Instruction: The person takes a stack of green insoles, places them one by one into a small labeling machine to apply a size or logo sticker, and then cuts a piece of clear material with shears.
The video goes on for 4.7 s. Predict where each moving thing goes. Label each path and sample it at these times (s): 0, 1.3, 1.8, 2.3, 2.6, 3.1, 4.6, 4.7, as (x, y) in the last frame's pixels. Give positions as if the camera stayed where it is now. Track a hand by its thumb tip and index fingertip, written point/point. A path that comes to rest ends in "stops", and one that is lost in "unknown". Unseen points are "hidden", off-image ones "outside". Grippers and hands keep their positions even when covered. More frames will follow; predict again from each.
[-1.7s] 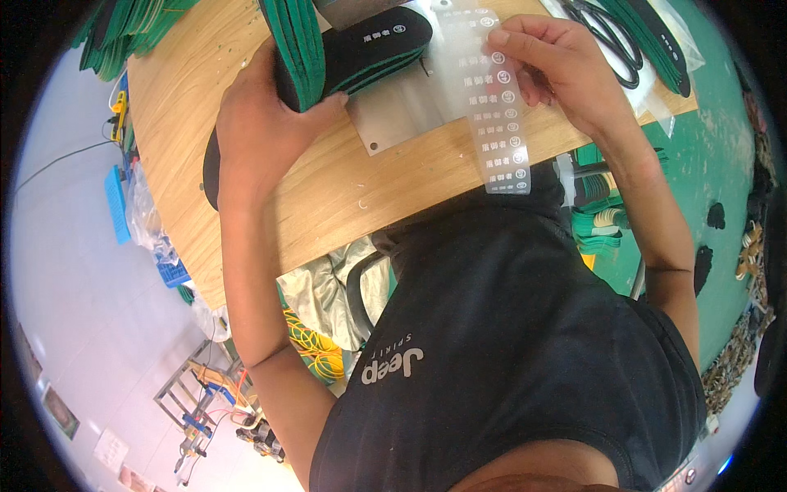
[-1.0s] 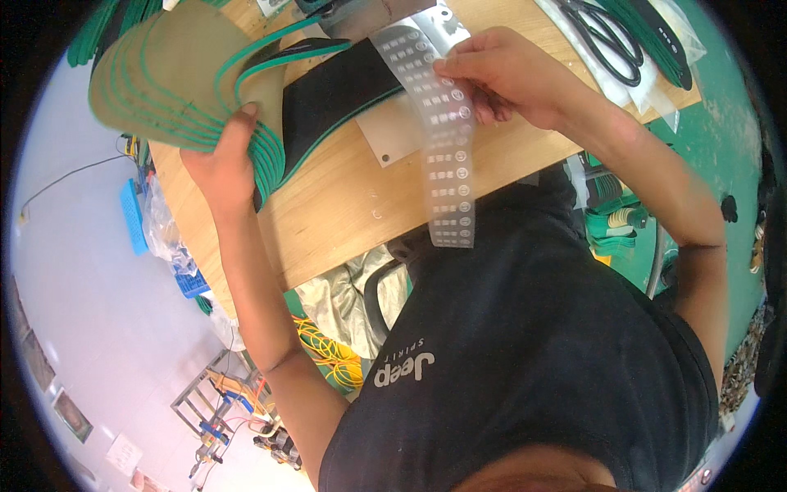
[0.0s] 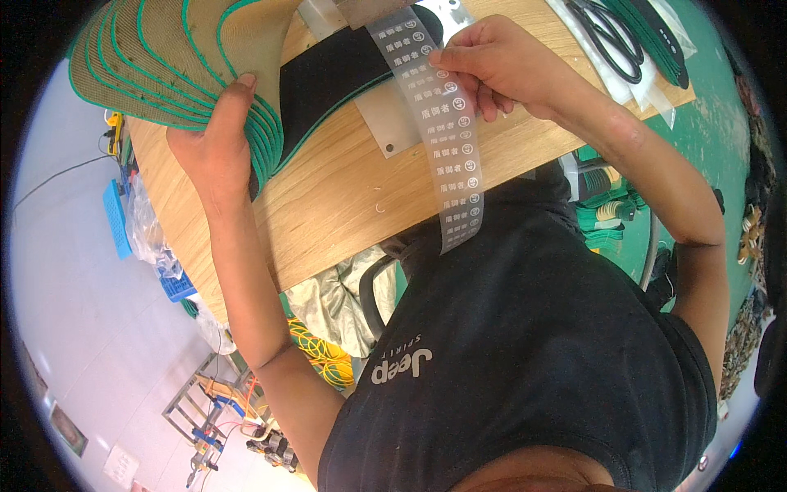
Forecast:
stack of black and green insoles with white logos: (246, 86) (246, 84) (246, 86) (256, 77) (301, 63) (299, 65) (241, 97) (241, 98)
clear strip of white logo labels: (443, 125) (448, 124) (449, 125) (450, 131) (441, 133) (465, 129) (447, 112) (447, 113)
left hand: (245, 74)/(234, 64) (250, 72)/(239, 65) (250, 71)/(240, 67) (258, 72)/(241, 64) (329, 93)/(289, 44) (336, 96)/(304, 78) (246, 86)/(215, 64) (246, 85)/(214, 64)
right hand: (432, 53)/(452, 83) (442, 57)/(456, 85) (437, 58)/(458, 84) (435, 56)/(457, 86) (437, 59)/(454, 87) (483, 48)/(479, 68) (451, 63)/(461, 89) (451, 63)/(461, 89)

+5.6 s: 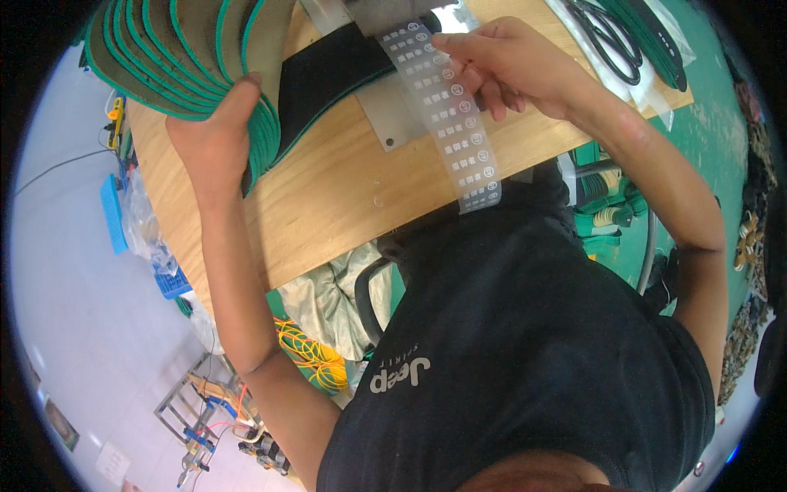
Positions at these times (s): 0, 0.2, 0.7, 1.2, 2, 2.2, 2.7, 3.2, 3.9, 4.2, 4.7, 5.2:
stack of black and green insoles with white logos: (240, 76) (241, 73) (251, 73) (254, 69) (317, 61) (325, 58) (278, 67) (237, 93) (236, 86) (236, 79) stops
clear strip of white logo labels: (453, 113) (447, 105) (447, 104) (447, 111) (473, 105) (466, 111) (451, 133) (448, 107) stops
left hand: (250, 73)/(228, 60) (249, 71)/(229, 58) (265, 76)/(239, 62) (269, 77)/(243, 62) (336, 97)/(297, 43) (339, 92)/(305, 54) (288, 83)/(269, 56) (246, 94)/(215, 69) (239, 83)/(205, 58) (240, 81)/(205, 55) stops
right hand: (440, 48)/(460, 80) (445, 49)/(461, 78) (449, 63)/(463, 86) (446, 66)/(458, 89) (489, 40)/(488, 66) (494, 29)/(489, 58) (448, 46)/(460, 73) (442, 52)/(464, 80) (443, 60)/(460, 87) (446, 60)/(462, 89) (448, 62)/(469, 92) (447, 61)/(468, 91)

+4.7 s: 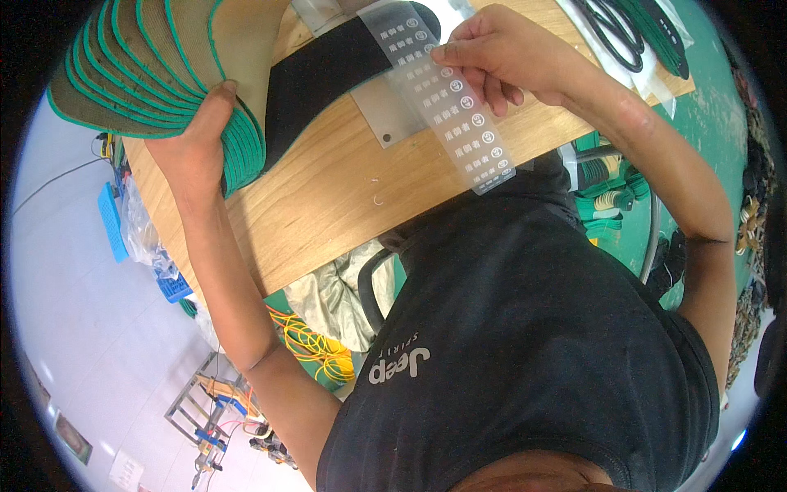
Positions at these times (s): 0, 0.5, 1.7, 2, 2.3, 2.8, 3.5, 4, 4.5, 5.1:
stack of black and green insoles with white logos: (224, 84) (226, 82) (222, 79) (226, 79) (227, 76) (236, 78) (226, 96) (242, 104) (258, 133) (229, 88)
clear strip of white logo labels: (445, 98) (446, 98) (441, 101) (442, 108) (443, 106) (434, 98) (410, 125) (446, 82) (531, 2) (531, 2)
stack of black and green insoles with white logos: (658, 32) (658, 32) (658, 32) (658, 32) (658, 32) (658, 32) (658, 32) (658, 32) (658, 32) outside
left hand: (230, 82)/(194, 60) (232, 80)/(193, 59) (230, 78)/(198, 56) (235, 82)/(200, 59) (239, 79)/(203, 56) (252, 92)/(230, 76) (246, 103)/(205, 77) (246, 125)/(216, 107) (261, 177)/(237, 125) (231, 141)/(194, 92)
right hand: (444, 52)/(467, 82) (442, 50)/(465, 81) (437, 51)/(455, 77) (440, 56)/(458, 81) (440, 55)/(458, 82) (446, 53)/(450, 72) (402, 82)/(415, 50) (491, 7)/(499, 4) unknown

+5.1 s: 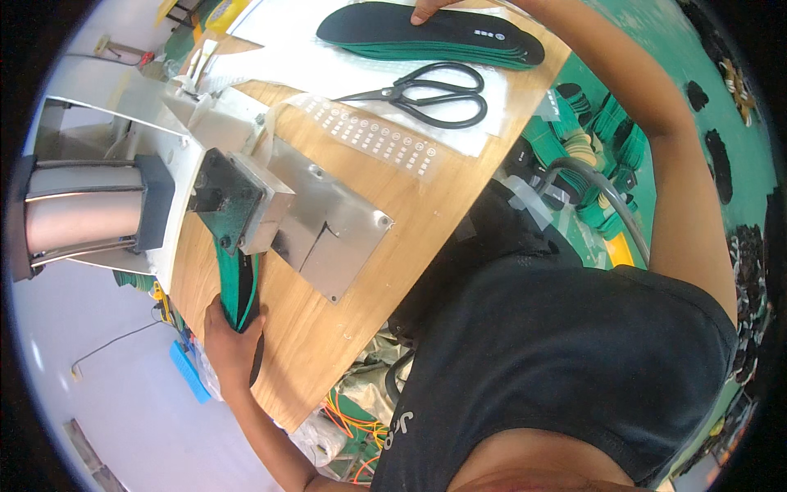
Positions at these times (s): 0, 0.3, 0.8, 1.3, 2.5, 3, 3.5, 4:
stack of black and green insoles with white logos: (240, 289) (235, 304) (250, 297) hidden (250, 366) outside outside (319, 401)
stack of black and green insoles with white logos: (430, 34) (429, 46) (438, 52) (272, 380) (276, 393) (370, 490) (401, 482) (416, 395)
left hand: (256, 321)/(221, 297) (246, 336)/(218, 317) (253, 351)/(226, 338) (266, 363)/(238, 361) (299, 396)/(226, 391) (257, 456)/(249, 447) (298, 442)/(296, 437) (252, 404)/(249, 388)
right hand: (419, 22)/outside (423, 42)/(444, 29) (427, 14)/outside (286, 418)/(244, 345) (289, 364)/(224, 361) (362, 478)/(305, 468) (402, 482)/(335, 466) (409, 351)/(298, 371)

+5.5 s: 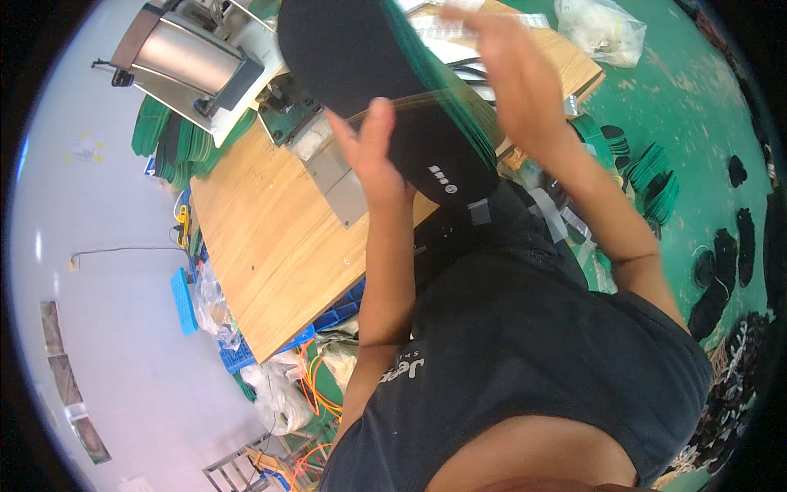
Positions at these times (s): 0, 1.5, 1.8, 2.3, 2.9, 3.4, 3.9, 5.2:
banded bundle of green and tan insoles: hidden (144, 117) (157, 89) (152, 98) (218, 228) (243, 260) (253, 284) (224, 253)
stack of plain black and green insoles: hidden (154, 121) (166, 97) (165, 101) (229, 211) (251, 236) (264, 255) (292, 228)
left hand: (377, 105)/(345, 77) (138, 155)/(122, 158) (147, 109)/(133, 107) (168, 94)/(152, 76) (236, 288)/(190, 251) (190, 297)/(220, 272) (249, 263)/(229, 247) (199, 239)/(191, 236)

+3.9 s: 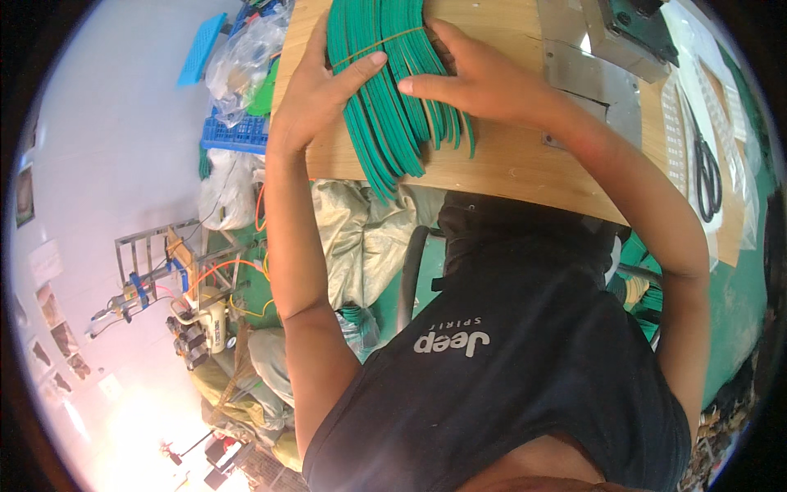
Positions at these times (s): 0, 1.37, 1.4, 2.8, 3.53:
banded bundle of green and tan insoles: (363, 80) (323, 16) (327, 9) outside outside
stack of plain black and green insoles: (416, 61) (509, 74) (528, 75) (561, 121) (571, 127)
left hand: (388, 52)/(361, 12) outside outside (478, 119)/(497, 35) (458, 131)/(454, 55)
right hand: (401, 94)/(410, 47) (547, 115)/(547, 60) (568, 130)/(569, 71) (587, 169)/(590, 93) (602, 167)/(613, 105)

